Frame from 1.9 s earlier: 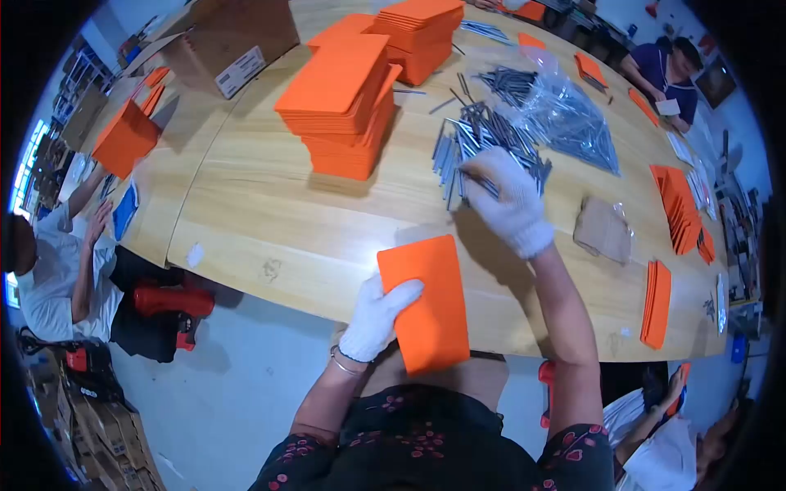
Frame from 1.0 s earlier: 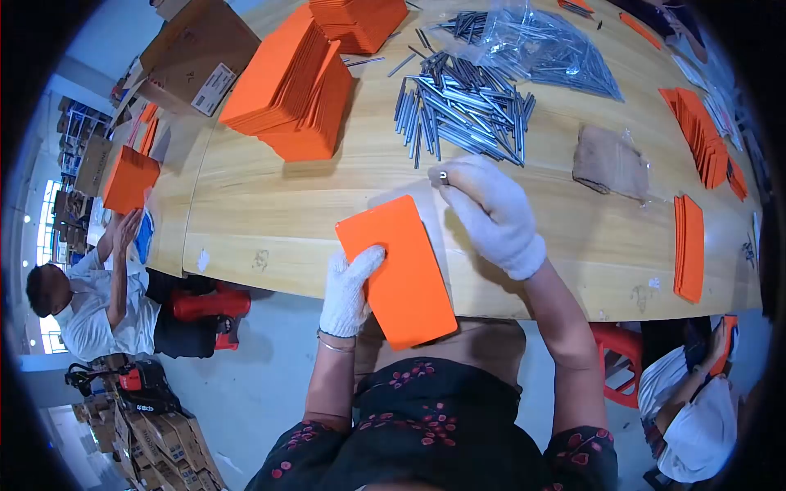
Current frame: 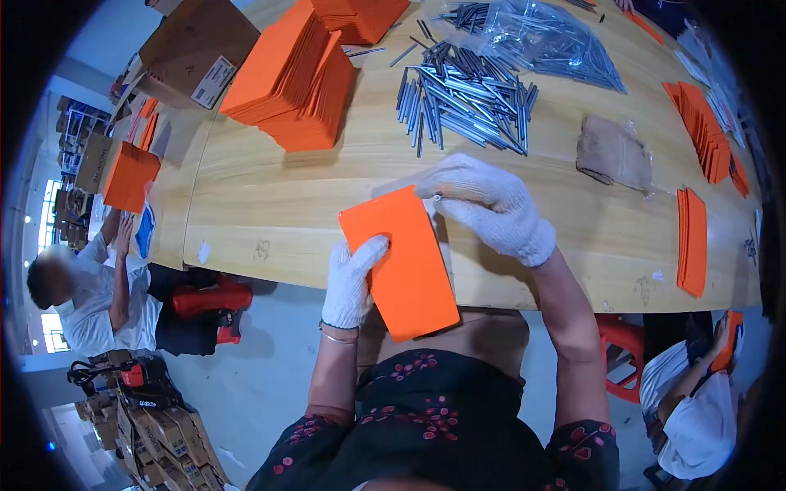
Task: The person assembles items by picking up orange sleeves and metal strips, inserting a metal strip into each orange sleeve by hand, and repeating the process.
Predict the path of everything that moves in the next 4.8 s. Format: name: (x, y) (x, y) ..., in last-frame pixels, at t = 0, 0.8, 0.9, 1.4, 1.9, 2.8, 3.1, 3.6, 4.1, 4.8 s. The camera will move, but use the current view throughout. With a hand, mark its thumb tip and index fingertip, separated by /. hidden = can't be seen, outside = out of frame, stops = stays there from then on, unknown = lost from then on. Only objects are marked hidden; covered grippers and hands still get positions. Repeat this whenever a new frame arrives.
orange sleeve: (400, 261) (402, 265) (400, 266) (416, 316) (420, 346) (421, 366) (420, 366) (422, 365) (420, 366) (426, 370)
metal strip: (437, 199) (441, 198) (445, 196) (433, 250) (426, 294) hidden hidden hidden (411, 314) (437, 308)
left hand: (380, 243)/(384, 230) (383, 242)/(387, 232) (382, 244)/(385, 233) (403, 298)/(404, 290) (416, 322)/(417, 318) (422, 348)/(424, 337) (420, 347)/(423, 337) (421, 345)/(420, 338) (417, 333)/(424, 327) (409, 310)/(414, 308)
right hand: (446, 211)/(427, 194) (452, 211)/(434, 198) (454, 208)/(437, 196) (446, 252)/(435, 246) (435, 297)/(433, 288) (414, 318)/(418, 314) (407, 318)/(413, 317) (409, 320)/(414, 316) (416, 306)/(405, 296) (446, 338)/(448, 348)

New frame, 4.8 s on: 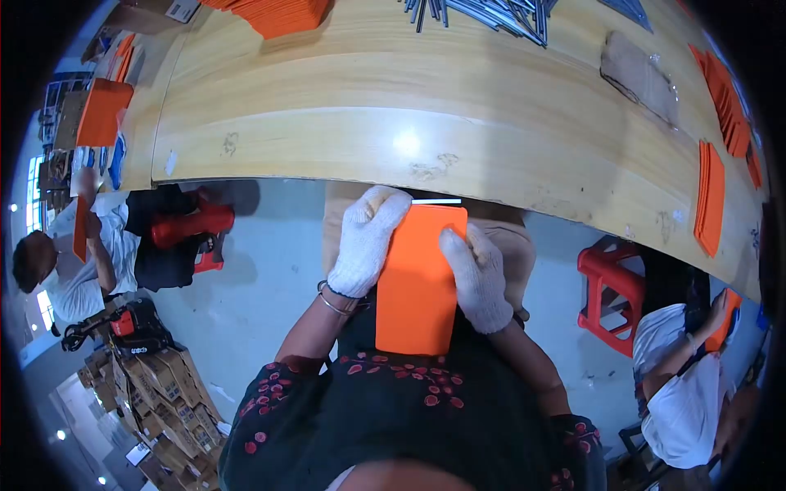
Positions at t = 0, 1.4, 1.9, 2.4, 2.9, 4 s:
orange sleeve: (420, 279) (433, 267) (432, 265) (437, 272) (439, 264) (429, 221)
metal strip: (436, 201) (445, 196) (446, 196) (457, 197) (458, 190) (385, 154)
left hand: (400, 201)/(407, 200) (406, 214)/(416, 212) (408, 210)/(416, 211) (416, 219)/(420, 213) (414, 232)/(416, 215) (388, 173)/(397, 159)
right hand: (447, 239)/(448, 252) (473, 219)/(469, 239) (475, 215)/(471, 236) (487, 230)/(470, 235) (467, 222)/(456, 205) (453, 283)/(450, 233)

